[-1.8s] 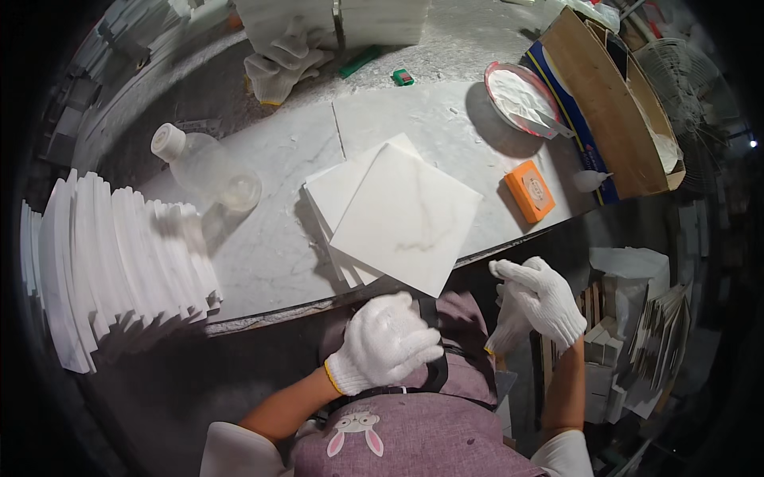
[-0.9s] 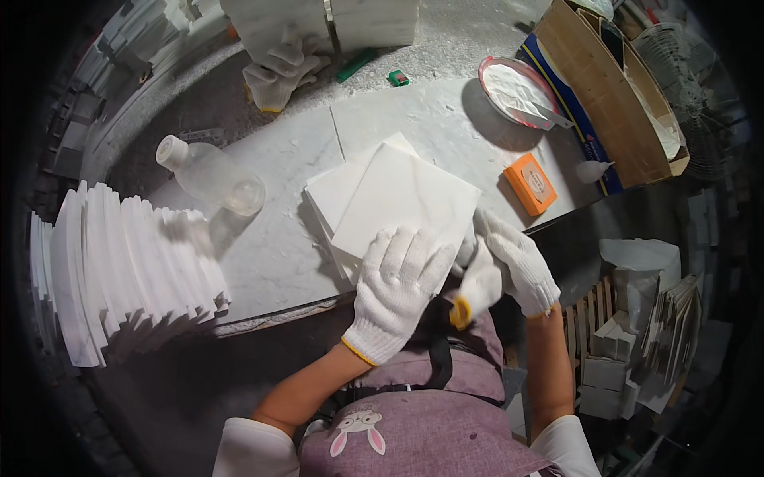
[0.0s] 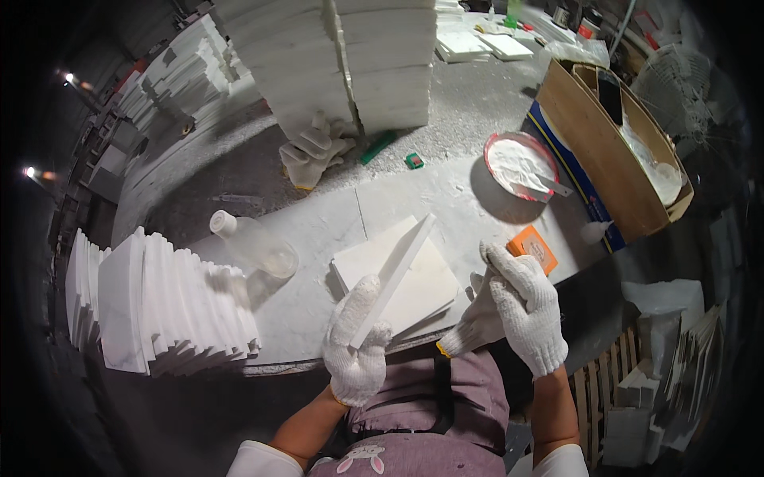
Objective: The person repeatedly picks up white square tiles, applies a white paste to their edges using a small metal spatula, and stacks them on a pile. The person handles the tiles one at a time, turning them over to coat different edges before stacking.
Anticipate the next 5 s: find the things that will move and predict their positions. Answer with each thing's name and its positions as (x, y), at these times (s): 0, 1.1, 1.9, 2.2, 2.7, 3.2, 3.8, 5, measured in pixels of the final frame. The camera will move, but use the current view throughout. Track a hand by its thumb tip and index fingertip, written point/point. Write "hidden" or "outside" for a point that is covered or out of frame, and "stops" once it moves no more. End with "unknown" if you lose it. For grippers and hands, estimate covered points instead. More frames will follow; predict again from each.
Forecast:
white square marble tile: (393, 279) (373, 277) (359, 285) (374, 310) (360, 320) (352, 316) (356, 348) (403, 305)
white knit glove with yellow cuff: (476, 320) (445, 264) (434, 286) (433, 310) (490, 304) (440, 173) (411, 171) (411, 171)
left hand: (377, 326)/(365, 289) (364, 310)/(351, 276) (300, 288)/(306, 274) (308, 303)/(320, 285) (295, 317)/(304, 301) (291, 332)/(297, 304) (280, 321)/(312, 299) (423, 389)/(447, 379)
right hand: (494, 287)/(491, 247) (429, 239)/(403, 206) (439, 234)/(419, 203) (408, 254)/(386, 233) (485, 264)/(470, 237) (445, 164)/(459, 115) (380, 328)/(360, 282) (443, 335)/(419, 328)

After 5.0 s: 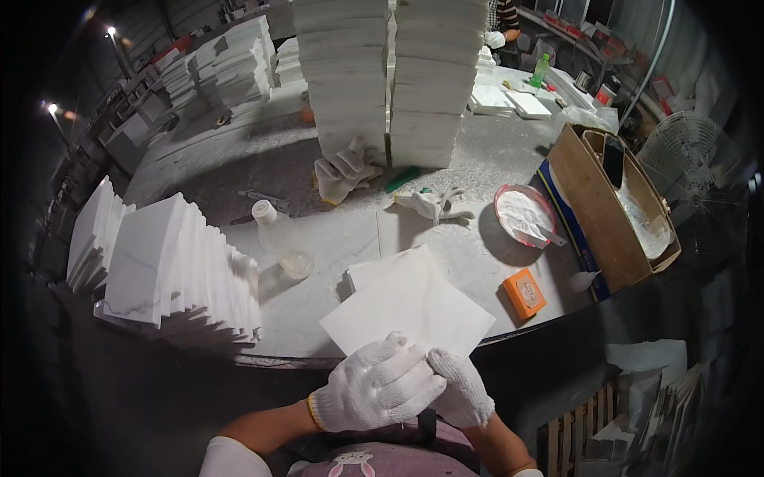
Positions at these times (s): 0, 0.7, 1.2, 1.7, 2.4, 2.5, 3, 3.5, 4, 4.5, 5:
white square marble tile: (408, 317) (397, 319) (68, 219) (65, 208) (76, 215) (76, 215) (76, 215) hidden hidden hidden hidden
left hand: (417, 392)/(443, 381) (325, 367)/(338, 341) (53, 254)/(68, 243) (52, 220)/(63, 216) (65, 231)/(58, 262) unknown
right hand: (441, 346)/(418, 340) (433, 362)/(421, 355) (454, 302)/(425, 271) (461, 297)/(443, 272) (464, 316)/(452, 292) (465, 320)/(447, 296) (407, 379)/(394, 371) (416, 399)/(403, 393) (443, 377)/(430, 375) (470, 346)/(454, 345) (473, 344)/(470, 330)

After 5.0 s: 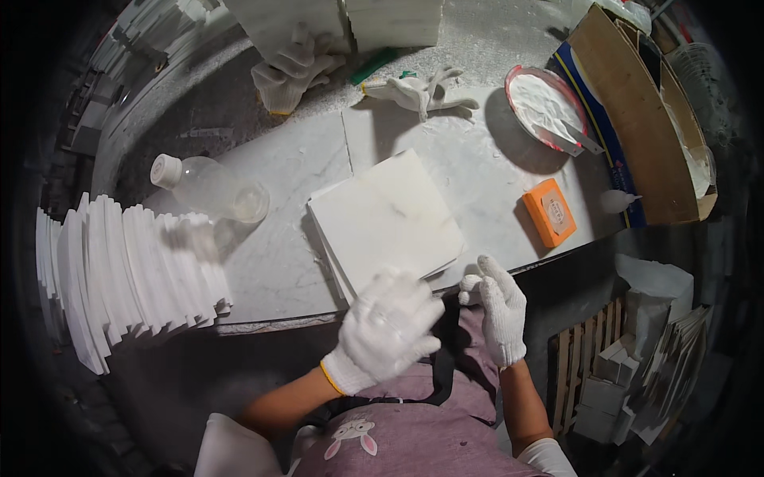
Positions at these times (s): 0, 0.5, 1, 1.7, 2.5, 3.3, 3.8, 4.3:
white square marble tile: (387, 223) (389, 224) (381, 230) (399, 246) (399, 248) (398, 240) (389, 242) (460, 215)
left hand: (442, 345)/(434, 307) (339, 224)/(321, 187) (313, 244)/(303, 218) (311, 281)/(323, 267) (304, 261)/(314, 241) (340, 264)/(361, 248) (332, 267)/(342, 244) (375, 205)/(357, 157)
right hand: (484, 280)/(479, 258) (411, 321)/(428, 273) (436, 292)/(455, 254) (434, 282)/(428, 277) (452, 270)/(428, 278) (448, 268)/(425, 266) (428, 301)/(423, 277) (502, 269)/(496, 247)

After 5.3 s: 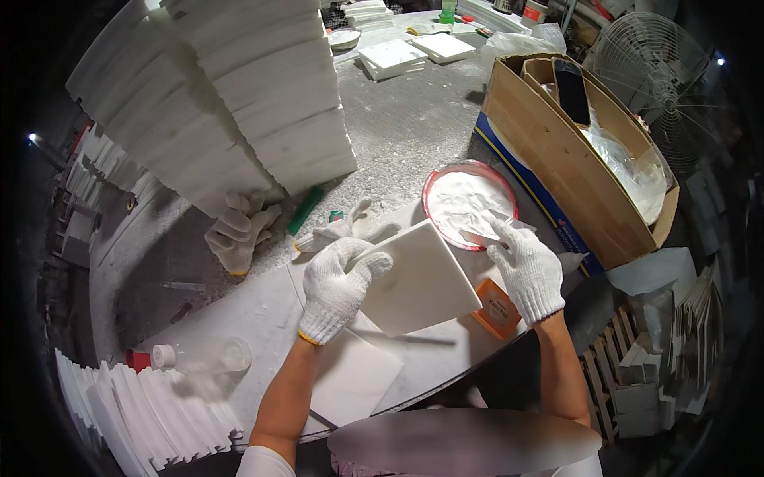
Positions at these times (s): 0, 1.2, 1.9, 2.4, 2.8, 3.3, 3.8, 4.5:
white square marble tile: (414, 280) (398, 274) (399, 276) (406, 282) stops
small metal spatula: (483, 238) (470, 221) (443, 216) (455, 217) (450, 227) (443, 227) (442, 226) (486, 217)
left hand: (385, 259)/(376, 254) (360, 255)/(352, 255) (364, 253)/(355, 251) (362, 259)/(362, 260) (358, 265)/(362, 263) (376, 262)/(363, 266) stops
right hand: (492, 251)/(497, 224) (496, 230)/(491, 219) (479, 225)/(471, 208) (486, 228)/(480, 211) (480, 238)/(473, 223) (476, 238)/(470, 219) (473, 238)/(470, 217) (505, 232)/(508, 213)

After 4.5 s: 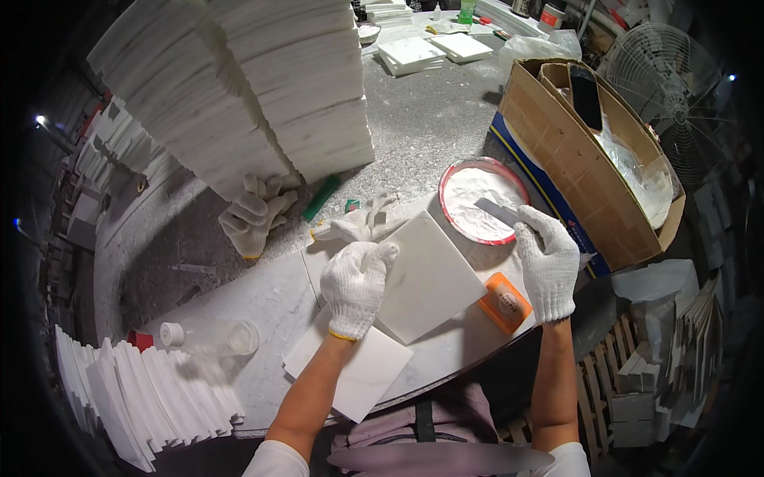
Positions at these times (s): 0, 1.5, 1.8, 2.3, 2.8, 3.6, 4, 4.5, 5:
small metal spatula: (500, 212) (495, 230) stops
small glue squeeze bottle: (584, 259) (537, 247) (481, 243) (460, 232) (456, 228) (457, 227) (459, 227) (460, 227) (506, 225)
right hand: (518, 229)/(521, 211) (546, 256)/(551, 230) (504, 242)/(500, 216) (482, 224)/(478, 206) (475, 221)/(472, 206) (474, 218)/(470, 206) (473, 218)/(470, 204) (475, 217)/(472, 204) (527, 224)/(507, 205)

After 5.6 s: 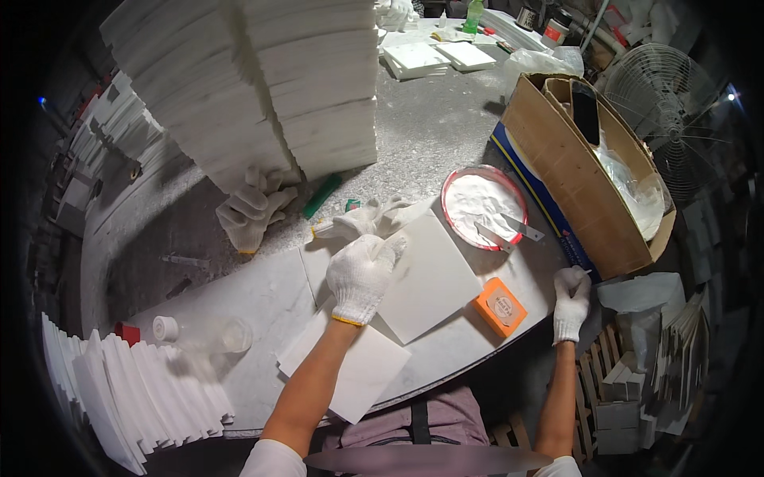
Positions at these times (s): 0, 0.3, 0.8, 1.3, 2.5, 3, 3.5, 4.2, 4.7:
small metal spatula: (493, 236) (493, 236) (493, 234) (486, 226) (469, 219) (474, 215) (491, 231) stops
small glue squeeze bottle: (572, 277) (570, 277) (570, 275) (570, 275) (570, 275) (570, 275) (570, 275) (568, 276) (539, 241)
right hand: (559, 276)/(575, 267) (567, 289)/(590, 278) (502, 248)/(510, 224) (504, 236)/(504, 224) (496, 232)/(494, 218) (502, 228)/(502, 213) (505, 240)/(510, 227) (558, 277)/(576, 274) (533, 258)/(543, 229)

